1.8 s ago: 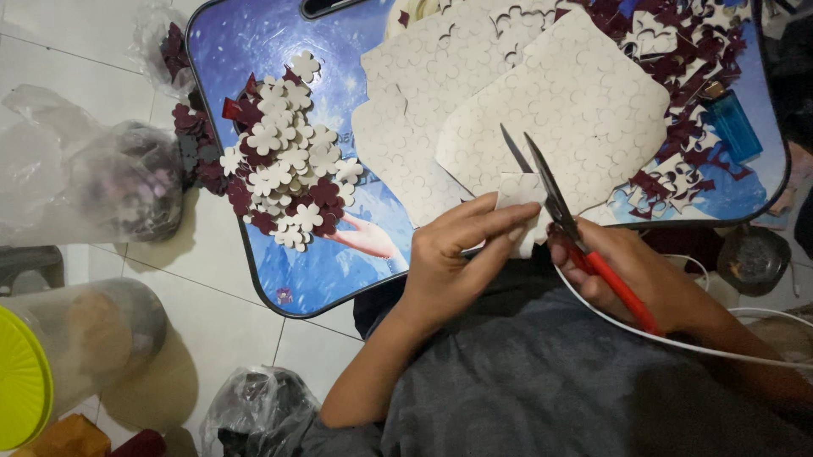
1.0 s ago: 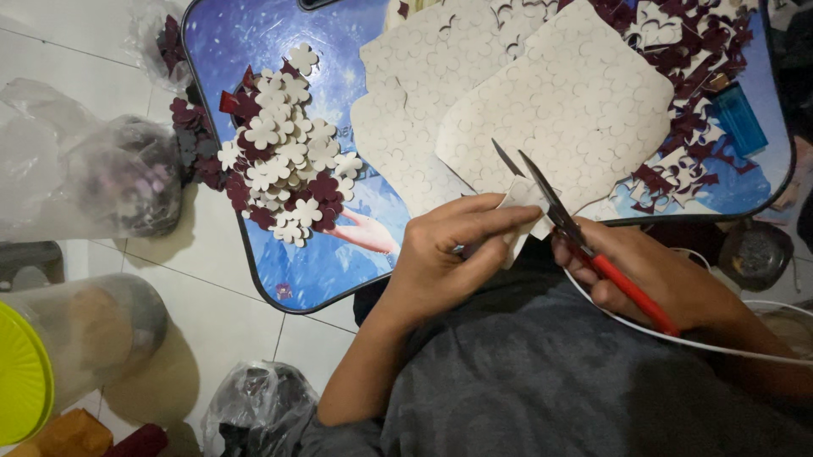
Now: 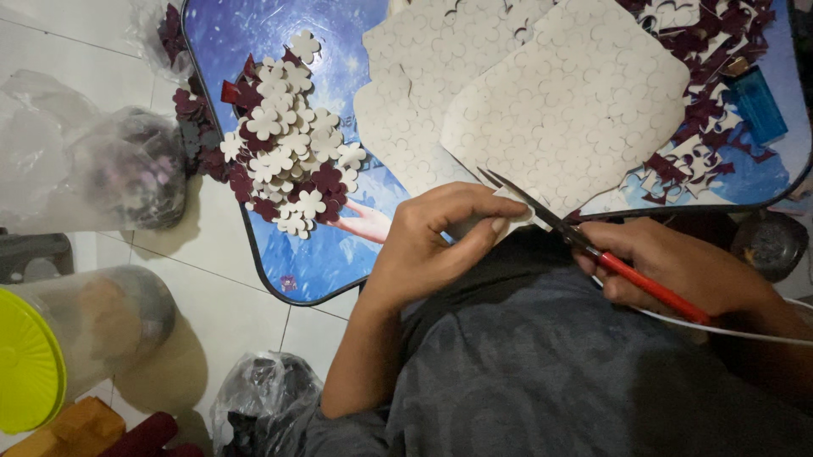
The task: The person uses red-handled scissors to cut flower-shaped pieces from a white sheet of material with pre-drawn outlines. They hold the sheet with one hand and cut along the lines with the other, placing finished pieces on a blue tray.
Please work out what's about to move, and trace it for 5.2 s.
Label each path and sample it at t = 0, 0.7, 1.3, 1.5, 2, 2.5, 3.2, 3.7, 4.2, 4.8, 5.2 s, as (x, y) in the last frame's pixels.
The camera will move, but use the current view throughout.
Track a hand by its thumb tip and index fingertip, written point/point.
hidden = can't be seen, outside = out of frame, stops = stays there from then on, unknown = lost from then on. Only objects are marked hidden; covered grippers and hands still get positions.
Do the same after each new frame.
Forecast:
red-handled scissors: (578, 240) (580, 229) (579, 225) (578, 226) (575, 225) (577, 227) (576, 234) (585, 213) (720, 112) (623, 150) (559, 210)
white strip with flower outlines and maroon backing: (512, 213) (524, 206) (552, 221) (551, 221) (543, 208) (538, 218) (520, 216) (519, 214) (546, 178) (510, 142) (502, 133)
left hand: (500, 224)/(517, 208) (520, 212)/(490, 142) (553, 223)/(536, 212) (549, 222)/(533, 213) (542, 208)/(533, 176) (540, 219)/(529, 182) (521, 216)/(513, 191) (517, 211)/(517, 192) (551, 241)/(529, 224) (514, 180)/(523, 153) (504, 159)/(481, 111)
right hand: (584, 288)/(593, 275) (611, 272)/(546, 242) (597, 280)/(550, 263) (599, 277)/(555, 259) (597, 272)/(544, 235) (611, 278)/(548, 247) (603, 280)/(573, 268) (578, 255)/(580, 254) (598, 172)/(624, 145) (589, 204)/(568, 185) (578, 267)/(516, 213)

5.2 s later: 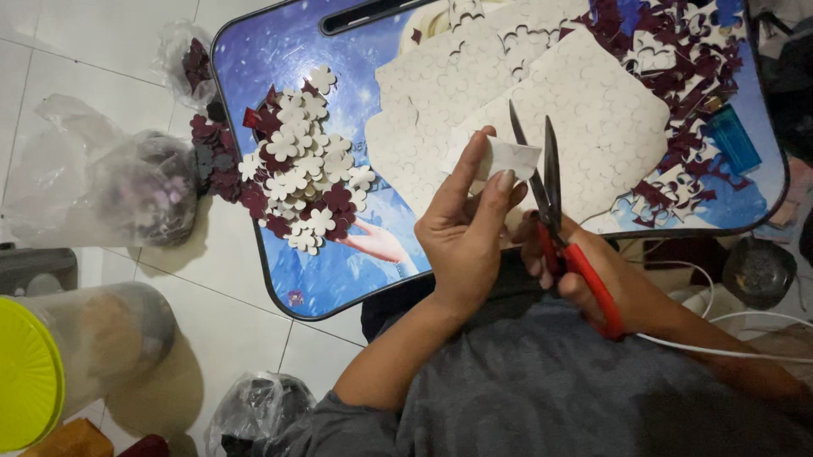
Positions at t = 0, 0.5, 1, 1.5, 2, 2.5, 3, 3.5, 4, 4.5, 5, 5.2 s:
red-handled scissors: (555, 231) (549, 222) (548, 221) (549, 224) (549, 231) (549, 241) (547, 243) (548, 246) (546, 236) (556, 216) (565, 210) (563, 208)
white strip with flower outlines and maroon backing: (500, 159) (499, 165) (497, 164) (491, 163) (477, 157) (468, 157) (465, 156) (462, 153) (478, 171) (500, 188) (514, 199) (516, 199)
left hand: (503, 182)/(481, 139) (511, 191)/(487, 145) (514, 190)/(488, 145) (508, 191)/(486, 144) (505, 193)/(476, 135) (501, 196)/(468, 129) (491, 191)/(469, 129) (494, 187)/(465, 123) (502, 202)/(486, 157) (507, 208)/(501, 175) (544, 247)/(536, 191) (548, 253)/(542, 195)
right hand: (573, 283)/(514, 234) (562, 284)/(514, 218) (569, 275)/(516, 241) (565, 275)/(530, 255) (569, 282)/(543, 268) (570, 286)/(555, 281) (567, 294)/(559, 288) (576, 288)/(532, 272) (574, 283)/(528, 268) (591, 276)/(520, 251) (585, 272)/(525, 227) (581, 272)/(526, 217)

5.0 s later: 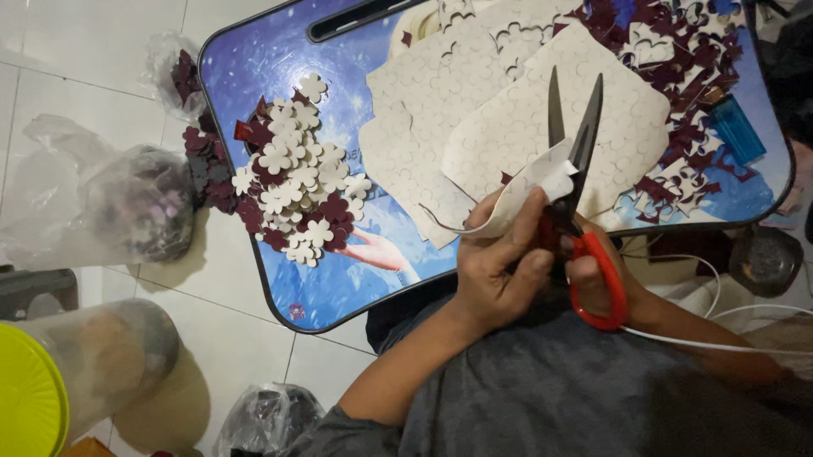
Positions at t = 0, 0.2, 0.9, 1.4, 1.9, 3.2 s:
red-handled scissors: (567, 208) (565, 206) (562, 209) (558, 213) (554, 216) (544, 227)
white strip with flower outlines and maroon backing: (514, 201) (517, 200) (498, 192) (494, 200) (489, 198) (482, 184)
left hand: (548, 248)/(537, 192) (552, 253)/(544, 195) (527, 219)/(532, 194) (516, 231)/(521, 202) (504, 223)/(496, 196) (503, 203)/(477, 159)
right hand: (591, 272)/(527, 226) (587, 272)/(527, 217) (587, 273)/(525, 227) (592, 276)/(519, 221) (588, 273)/(525, 253) (581, 285)/(513, 245)

